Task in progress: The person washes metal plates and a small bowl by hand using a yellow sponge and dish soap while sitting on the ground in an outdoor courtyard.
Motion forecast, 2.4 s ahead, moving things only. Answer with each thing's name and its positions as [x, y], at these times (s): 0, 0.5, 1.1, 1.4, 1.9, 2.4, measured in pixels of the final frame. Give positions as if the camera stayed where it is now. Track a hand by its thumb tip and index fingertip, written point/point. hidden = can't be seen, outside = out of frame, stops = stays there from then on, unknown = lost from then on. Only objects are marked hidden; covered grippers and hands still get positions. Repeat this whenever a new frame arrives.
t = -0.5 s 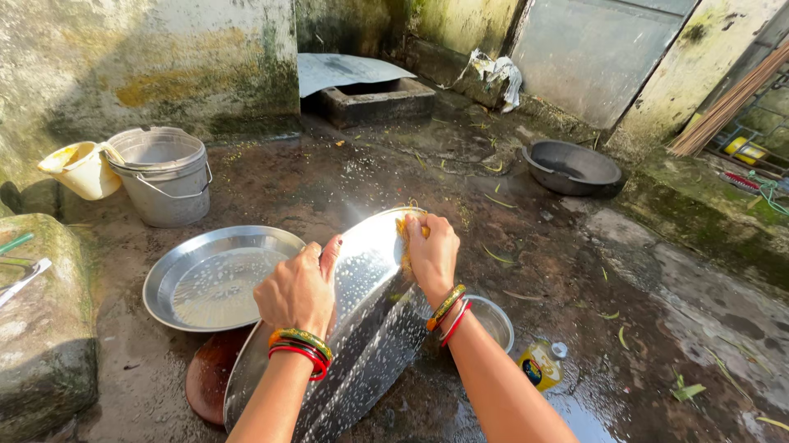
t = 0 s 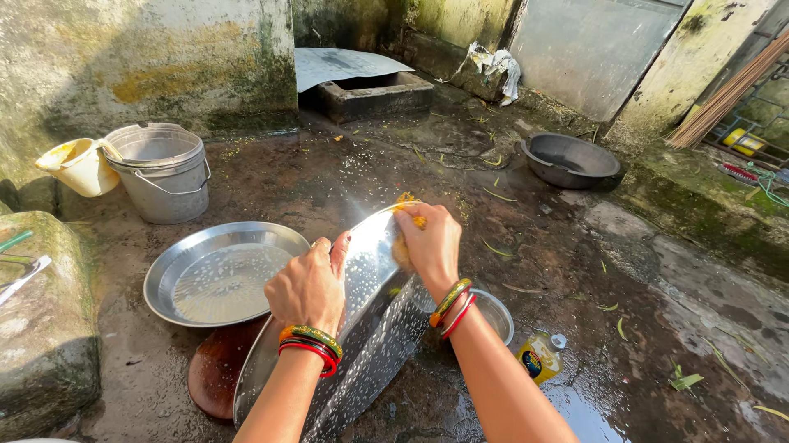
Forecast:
yellow sponge: [406, 229] [391, 226] [380, 226] [398, 229] [401, 231] [399, 235]
left hand: [344, 236]/[326, 263] [336, 236]/[320, 261] [326, 235]/[311, 258] [325, 243]/[310, 269] [327, 236]/[311, 261] [324, 235]/[311, 255]
right hand: [399, 215]/[406, 208] [387, 203]/[391, 201] [368, 216]/[372, 211] [381, 210]/[381, 209] [390, 215]/[395, 211] [386, 217]/[392, 214]

